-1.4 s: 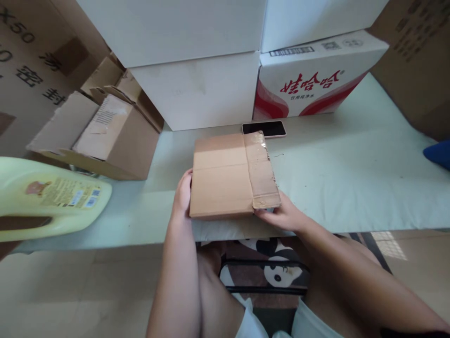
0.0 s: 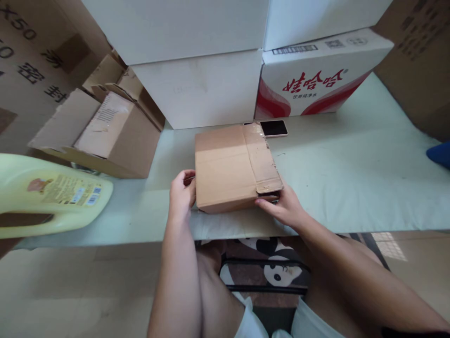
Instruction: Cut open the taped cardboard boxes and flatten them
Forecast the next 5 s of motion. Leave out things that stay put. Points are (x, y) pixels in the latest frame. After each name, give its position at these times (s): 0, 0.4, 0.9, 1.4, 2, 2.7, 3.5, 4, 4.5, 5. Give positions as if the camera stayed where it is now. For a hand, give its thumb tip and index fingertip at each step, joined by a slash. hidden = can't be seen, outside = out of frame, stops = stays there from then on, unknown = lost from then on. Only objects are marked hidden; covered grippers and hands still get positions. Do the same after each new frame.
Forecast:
small brown cardboard box: (236, 168) (237, 166) (240, 165) (241, 161) stops
left hand: (203, 175)/(198, 174) (205, 176)/(200, 174) (219, 196)/(206, 164) (216, 195)/(204, 162) (215, 188)/(212, 170) (215, 186)/(213, 171) (215, 186)/(214, 172) stops
right hand: (254, 200)/(258, 183) (258, 193)/(264, 179) (266, 184)/(275, 182) (265, 183)/(274, 181) (267, 184)/(276, 183) (266, 186)/(275, 185) (266, 186)/(274, 186) (265, 186)/(270, 188) (264, 188)/(262, 188) (264, 188)/(262, 189)

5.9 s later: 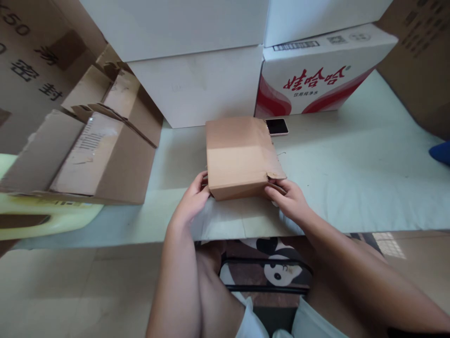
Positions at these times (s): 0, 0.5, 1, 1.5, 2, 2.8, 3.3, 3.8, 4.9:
small brown cardboard box: (243, 158) (242, 157) (242, 158) (243, 157) (242, 158) (231, 158) (224, 157) (231, 165) (259, 165)
white utility knife: hidden hidden hidden hidden hidden (281, 192) (281, 192) (281, 192) (314, 168)
left hand: (215, 187)/(216, 173) (214, 187)/(216, 173) (210, 185)/(211, 173) (212, 183)/(213, 169) (211, 185)/(212, 171) (205, 179)/(202, 179) (198, 175)/(196, 177) (205, 181)/(203, 186) (220, 172)/(216, 176)
right hand: (264, 188)/(263, 188) (264, 188)/(262, 188) (264, 188)/(264, 187) (274, 176)/(271, 173) (276, 171)/(271, 173) (282, 176)/(278, 172) (274, 178)/(269, 177) (276, 174)/(269, 179) (320, 184)/(305, 182)

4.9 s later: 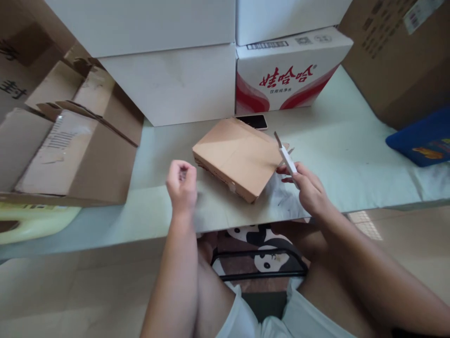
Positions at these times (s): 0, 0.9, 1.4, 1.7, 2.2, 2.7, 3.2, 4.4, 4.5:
small brown cardboard box: (238, 159) (250, 153) (250, 152) (250, 152) (250, 152) (252, 151) (248, 150) (223, 145) (222, 145)
white utility knife: (288, 160) (288, 192) (286, 185) (286, 185) (289, 183) (294, 181) (304, 184) (306, 171) (306, 171)
left hand: (200, 167)/(197, 171) (232, 179)/(220, 158) (230, 179)/(218, 159) (230, 179)/(219, 159) (230, 179)/(219, 160) (231, 179)/(218, 161) (229, 178)/(215, 160) (192, 157)/(182, 152) (190, 156)/(181, 150)
right hand: (292, 173)/(280, 172) (294, 197)/(289, 195) (291, 185)/(295, 198) (291, 185)/(294, 198) (292, 184)/(294, 196) (294, 182)/(297, 193) (308, 186)/(310, 193) (244, 198)/(239, 188) (246, 193)/(240, 183)

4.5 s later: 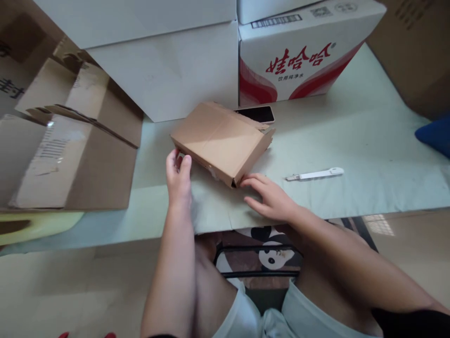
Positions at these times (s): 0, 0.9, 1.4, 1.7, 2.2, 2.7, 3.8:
small brown cardboard box: (222, 144) (222, 160) (242, 134) (247, 135) (238, 142) (236, 142) (239, 131)
white utility knife: (316, 175) (316, 175) (316, 175) (316, 175) (316, 175) (316, 175) (271, 204)
left hand: (189, 156)/(180, 149) (183, 157)/(188, 153) (162, 164)/(175, 169) (204, 174)/(198, 167) (197, 167)/(191, 158) (201, 163)/(193, 151) (204, 168)/(199, 159)
right hand: (249, 195)/(243, 185) (259, 178)/(256, 156) (267, 168)/(266, 148) (269, 165)/(268, 145) (261, 170)/(259, 152) (260, 169)/(261, 149) (268, 195)/(256, 194)

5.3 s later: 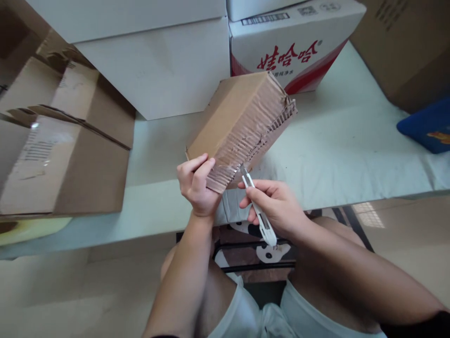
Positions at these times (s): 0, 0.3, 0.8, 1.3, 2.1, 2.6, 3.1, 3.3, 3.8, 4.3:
small brown cardboard box: (240, 131) (238, 130) (237, 126) (237, 126) (239, 123) (249, 120) (195, 106) (194, 121) (209, 148) (220, 151)
white utility knife: (258, 208) (248, 219) (245, 203) (242, 213) (243, 208) (245, 205) (261, 187) (269, 166) hidden hidden
left hand: (217, 167)/(212, 161) (210, 167)/(203, 160) (215, 167)/(208, 160) (215, 164)/(208, 158) (210, 169)/(199, 160) (222, 172)/(205, 149) (165, 154)/(165, 140) (164, 156)/(172, 150) (174, 160)/(174, 153) (175, 162)/(175, 147)
right hand: (238, 192)/(233, 193) (230, 200)/(229, 203) (229, 192)/(228, 196) (225, 195)/(227, 202) (233, 197)/(228, 190) (235, 199)/(229, 197) (250, 190)/(244, 176) (267, 171)/(265, 160) (255, 174)/(247, 163) (258, 171)/(259, 153)

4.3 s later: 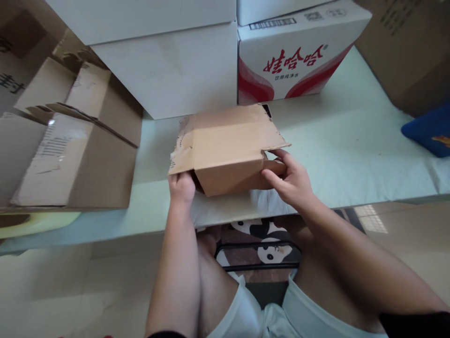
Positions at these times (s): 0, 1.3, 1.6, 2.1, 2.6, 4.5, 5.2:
small brown cardboard box: (226, 150) (229, 178) (215, 150) (332, 101) (374, 6) (339, 51) (339, 51)
brown cardboard box with torn label patch: (63, 161) (63, 161) (63, 161) (63, 161) (63, 161) (216, 182) (219, 190)
left hand: (183, 159)/(182, 146) (160, 153)/(183, 156) (139, 160)/(158, 146) (145, 160)/(157, 161) (147, 159)/(158, 161) (148, 151)/(166, 158) (177, 161)/(183, 152)
right hand: (263, 170)/(264, 152) (295, 147)/(289, 149) (283, 154)/(281, 147) (365, 156)/(372, 159) (360, 84)/(370, 84) (244, 198)/(261, 161) (269, 178)/(254, 165)

